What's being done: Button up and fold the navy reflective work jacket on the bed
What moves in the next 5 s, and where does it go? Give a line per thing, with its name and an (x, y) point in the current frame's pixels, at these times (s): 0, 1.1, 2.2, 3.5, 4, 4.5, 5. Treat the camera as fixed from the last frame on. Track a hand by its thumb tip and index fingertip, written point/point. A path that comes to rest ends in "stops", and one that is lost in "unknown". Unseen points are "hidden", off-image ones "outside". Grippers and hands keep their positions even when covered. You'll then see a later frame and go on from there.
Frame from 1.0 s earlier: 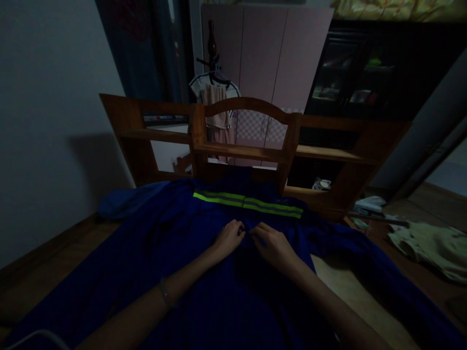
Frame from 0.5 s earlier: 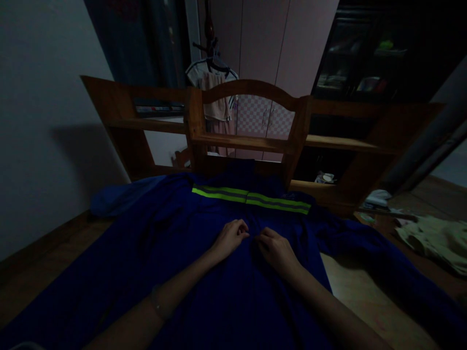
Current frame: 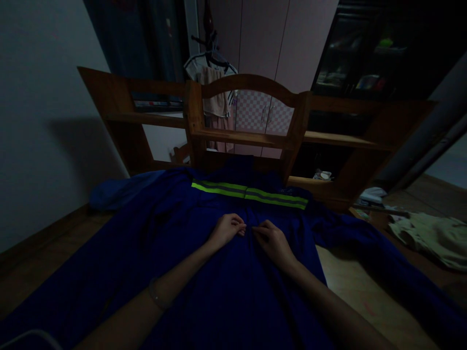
left hand: (246, 225)/(244, 224) (252, 222)/(249, 225) (249, 221)/(245, 220) (250, 228)/(248, 219) (250, 226)/(249, 222) (250, 230)/(247, 225) (249, 229)/(249, 211)

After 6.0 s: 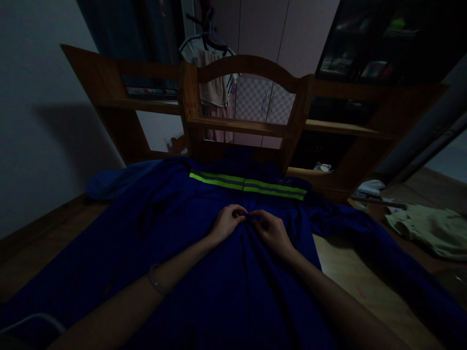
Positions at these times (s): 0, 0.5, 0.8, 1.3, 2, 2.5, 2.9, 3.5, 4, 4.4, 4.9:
navy reflective work jacket: (238, 256) (238, 255) (238, 255) (237, 255) (235, 253) (231, 267) (231, 265) (238, 239) (237, 249) stops
left hand: (246, 217)/(248, 214) (246, 217)/(248, 214) (246, 217)/(249, 213) (245, 218)/(249, 213) (245, 217)/(248, 212) (243, 264)/(242, 257) (242, 249)/(248, 248) (249, 218)/(249, 218) (248, 224)/(252, 223) (249, 225)/(252, 221) (250, 227)/(259, 223)
right hand: (258, 222)/(251, 215) (257, 222)/(251, 215) (257, 222)/(251, 215) (256, 222)/(251, 216) (263, 272)/(257, 282) (263, 281)/(250, 271) (282, 247)/(270, 234) (258, 218)/(254, 218) (256, 224)/(255, 225) (257, 224)/(257, 224) (255, 232)/(259, 227)

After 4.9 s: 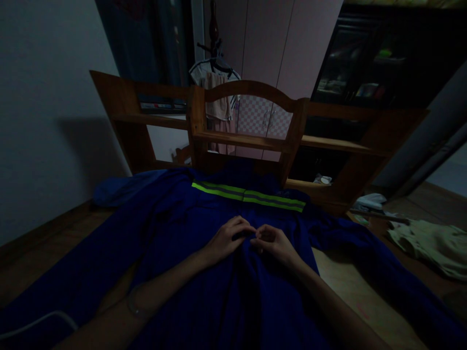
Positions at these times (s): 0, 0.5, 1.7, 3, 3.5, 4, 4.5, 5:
left hand: (248, 237)/(257, 233) (248, 237)/(256, 236) (249, 235)/(255, 234) (250, 238)/(255, 239) (253, 241)/(256, 242) (255, 247)/(259, 246) (251, 237)/(255, 238) (253, 242)/(255, 240)
right hand: (253, 242)/(257, 237) (253, 244)/(257, 239) (259, 232)/(257, 235) (258, 233)/(258, 235) (259, 238)/(258, 242) (262, 243)/(261, 247) (260, 234)/(259, 240) (261, 233)/(260, 239)

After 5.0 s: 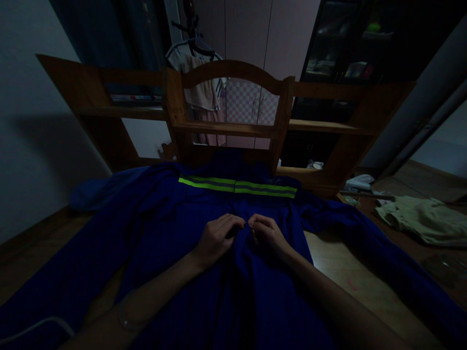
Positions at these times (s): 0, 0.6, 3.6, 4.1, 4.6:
navy reflective work jacket: (230, 257) (232, 255) (216, 282) (217, 295) (233, 258)
right hand: (251, 223)/(251, 229) (250, 225)/(251, 233) (361, 316)/(352, 306) (319, 262)/(319, 261) (328, 190)/(324, 189)

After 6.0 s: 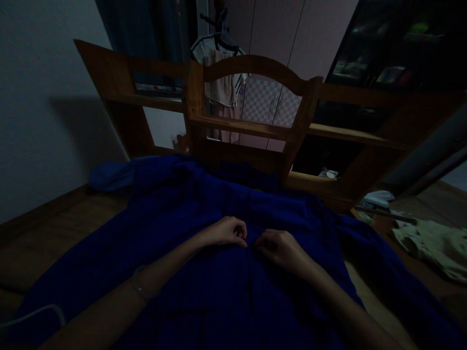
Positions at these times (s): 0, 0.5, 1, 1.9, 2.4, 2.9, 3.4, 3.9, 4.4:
left hand: (249, 248)/(245, 241) (251, 232)/(249, 229) (254, 231)/(252, 227) (256, 228)/(258, 231) (258, 231)/(255, 232) (254, 234)/(254, 230) (251, 237)/(252, 227) (254, 229)/(249, 227) (252, 234)/(251, 228)
right hand: (263, 248)/(256, 247) (261, 241)/(254, 241) (266, 232)/(259, 229) (262, 234)/(262, 233) stops

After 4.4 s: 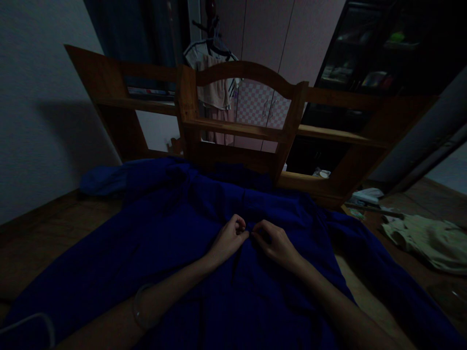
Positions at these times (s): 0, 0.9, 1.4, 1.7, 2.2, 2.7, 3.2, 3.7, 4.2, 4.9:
left hand: (247, 233)/(245, 227) (246, 235)/(249, 228) (250, 236)/(253, 231) (253, 237)/(256, 230) (250, 238)/(254, 233) stops

